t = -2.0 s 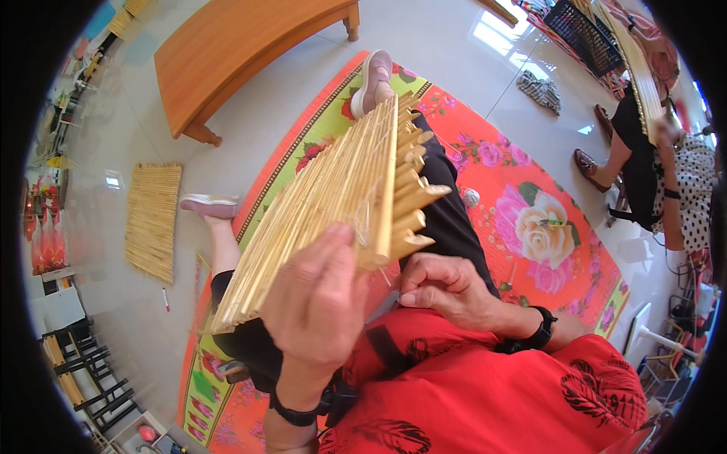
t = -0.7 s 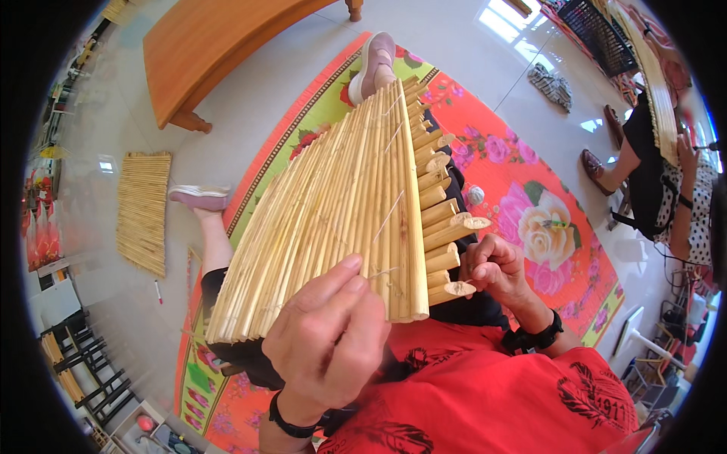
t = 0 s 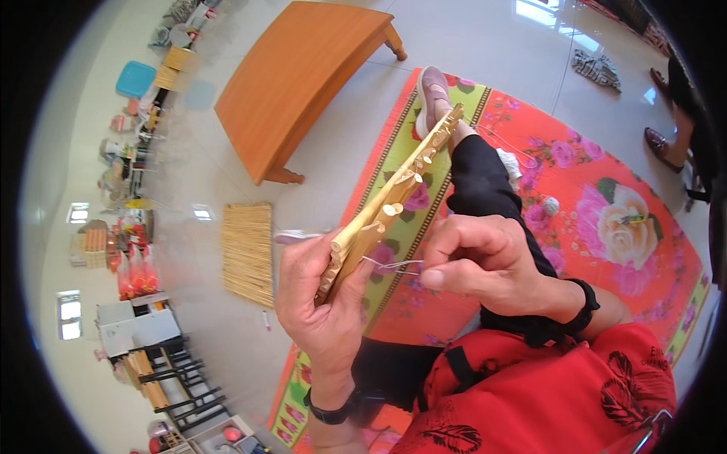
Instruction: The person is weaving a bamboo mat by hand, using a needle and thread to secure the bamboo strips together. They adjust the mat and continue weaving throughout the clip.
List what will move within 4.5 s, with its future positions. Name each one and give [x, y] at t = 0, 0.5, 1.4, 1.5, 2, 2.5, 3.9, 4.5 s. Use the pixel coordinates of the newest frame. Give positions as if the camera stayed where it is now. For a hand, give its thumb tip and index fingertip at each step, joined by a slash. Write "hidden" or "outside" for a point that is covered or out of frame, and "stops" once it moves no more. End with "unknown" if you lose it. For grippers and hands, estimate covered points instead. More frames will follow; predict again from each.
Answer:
woven bamboo stick mat: [386, 202] [376, 180] [376, 177] [376, 178] [399, 184] [437, 193] [410, 230] [421, 230]
needle with white thread: [398, 266] [349, 239] [349, 237] [350, 237] [388, 251] [493, 269] hidden hidden
left hand: [368, 262]/[335, 234] [340, 241]/[310, 216] [349, 239]/[317, 217] [348, 240]/[319, 223] [381, 258]/[354, 243] [477, 262]/[476, 231] [417, 303]/[409, 269] [442, 302]/[431, 263]
right hand: [427, 279]/[435, 279] [374, 246]/[354, 228] [380, 247]/[358, 222] [380, 249]/[360, 225] [402, 265]/[389, 244] [510, 246]/[495, 238] [450, 272]/[419, 258] [464, 281]/[447, 272]

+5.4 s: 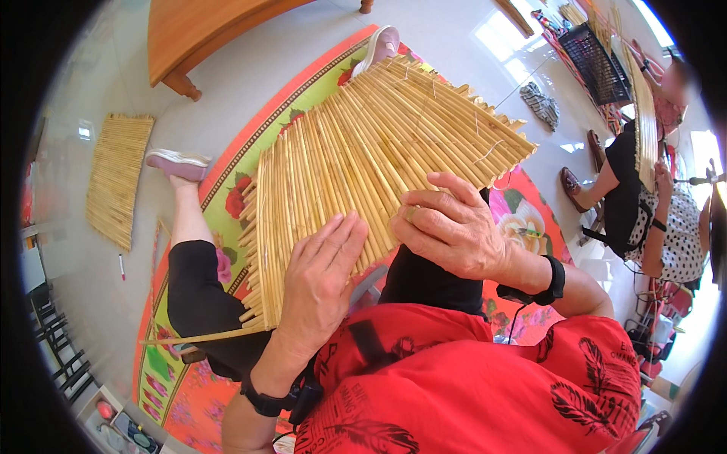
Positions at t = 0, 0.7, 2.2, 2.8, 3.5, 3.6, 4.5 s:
woven bamboo stick mat: [369, 165] [348, 176] [340, 183] [339, 182] [301, 173] [293, 169] [253, 180]
single bamboo stick: [216, 336] [216, 336] [216, 336] [216, 336] [176, 334] [150, 348] [152, 289]
left hand: [347, 271]/[360, 224] [316, 280]/[312, 217] [310, 287]/[318, 252] [318, 285]/[322, 251] [207, 308]/[164, 285] [234, 313]/[191, 300] [222, 288]/[212, 292]
right hand: [416, 239]/[403, 224] [377, 256]/[359, 244] [381, 265]/[350, 251] [370, 275]/[350, 264] [336, 225]/[327, 218] [328, 215]/[318, 207] [303, 178]/[278, 174]

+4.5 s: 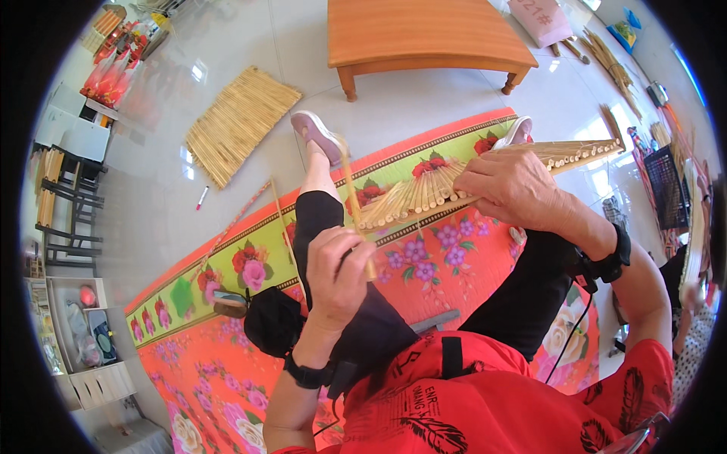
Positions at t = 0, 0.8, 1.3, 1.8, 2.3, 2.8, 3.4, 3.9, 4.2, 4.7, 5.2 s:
woven bamboo stick mat: [445, 182] [449, 186] [449, 196] stops
single bamboo stick: [353, 204] [281, 271] [311, 318] [247, 355] [255, 280] stops
needle with white thread: hidden hidden hidden hidden hidden hidden [394, 267] [373, 274] [380, 259] hidden hidden
left hand: [368, 249]/[367, 245] [376, 252]/[354, 251] [388, 274]/[371, 275] [300, 306]/[289, 307] [393, 254]/[384, 239] [410, 272]/[412, 278] [403, 263]/[412, 273] [348, 276]/[341, 270] [373, 241]/[381, 249] [372, 242]/[383, 247] [397, 247]/[400, 238]

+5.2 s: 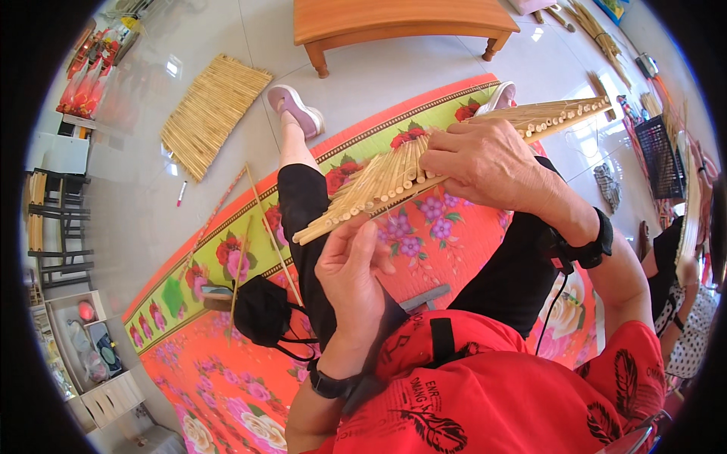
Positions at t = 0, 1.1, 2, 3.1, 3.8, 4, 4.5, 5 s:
woven bamboo stick mat: [418, 165] [458, 125] [375, 118] [372, 182] stops
left hand: [370, 227]/[373, 217] [349, 176]/[346, 150] [288, 235]/[281, 212] [309, 279]/[310, 264] [267, 226]/[288, 220] [275, 220]/[290, 217] [280, 229]/[289, 225] [284, 229]/[291, 227]
right hand: [446, 174]/[443, 164] [438, 125]/[437, 114] [492, 172]/[478, 182] [491, 174]/[480, 185] [496, 175]/[484, 187] stops

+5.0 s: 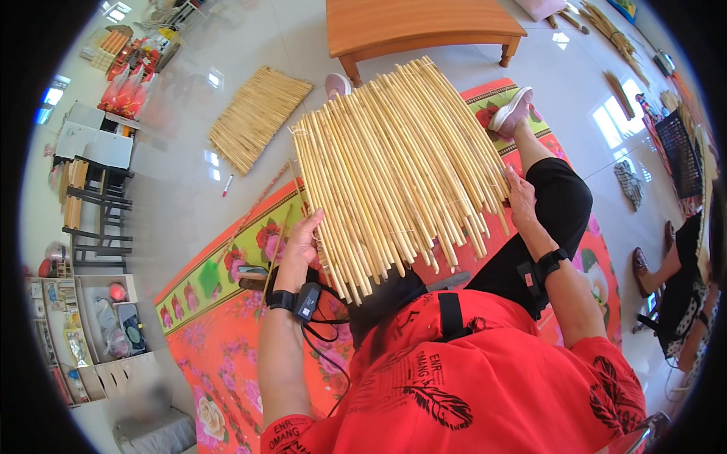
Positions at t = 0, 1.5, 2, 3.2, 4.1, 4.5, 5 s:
woven bamboo stick mat: [398, 176] [391, 135] [394, 144] [392, 183] stops
left hand: [319, 211]/[326, 212] [296, 179]/[299, 165] [267, 163]/[297, 157] [333, 263]/[340, 259] [349, 266]/[343, 251] [354, 262]/[332, 244] [386, 286]/[370, 245]
right hand: [508, 166]/[499, 183] [521, 161]/[507, 166] [520, 161]/[506, 166] [511, 164]/[503, 177] stops

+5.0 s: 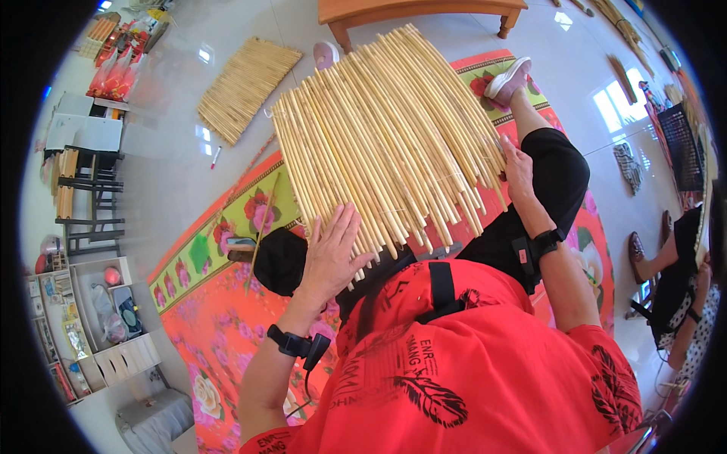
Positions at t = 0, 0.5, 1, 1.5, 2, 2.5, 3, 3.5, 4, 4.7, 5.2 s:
woven bamboo stick mat: [384, 148] [391, 150] [395, 143] [400, 140] [397, 139] [397, 140] [398, 138] [401, 129] [413, 123] [376, 136] [361, 150]
left hand: [373, 258]/[357, 215] [403, 193]/[384, 161] [407, 196]/[390, 159] [431, 190]/[421, 148] [427, 199]/[423, 163] [436, 187]/[424, 152] [428, 194]/[417, 156] [402, 198]/[388, 152] [407, 198]/[393, 153] [417, 205]/[412, 163] [403, 190]/[368, 156]
right hand: [503, 137]/[495, 154] [500, 139]/[491, 156] [499, 140]/[490, 156] [492, 146]/[484, 161] [482, 154]/[477, 173] [473, 171]/[464, 178] [489, 152]/[463, 177] [465, 171]/[442, 190] [452, 178]/[445, 186] [447, 189]/[438, 182] [453, 193]/[445, 186]

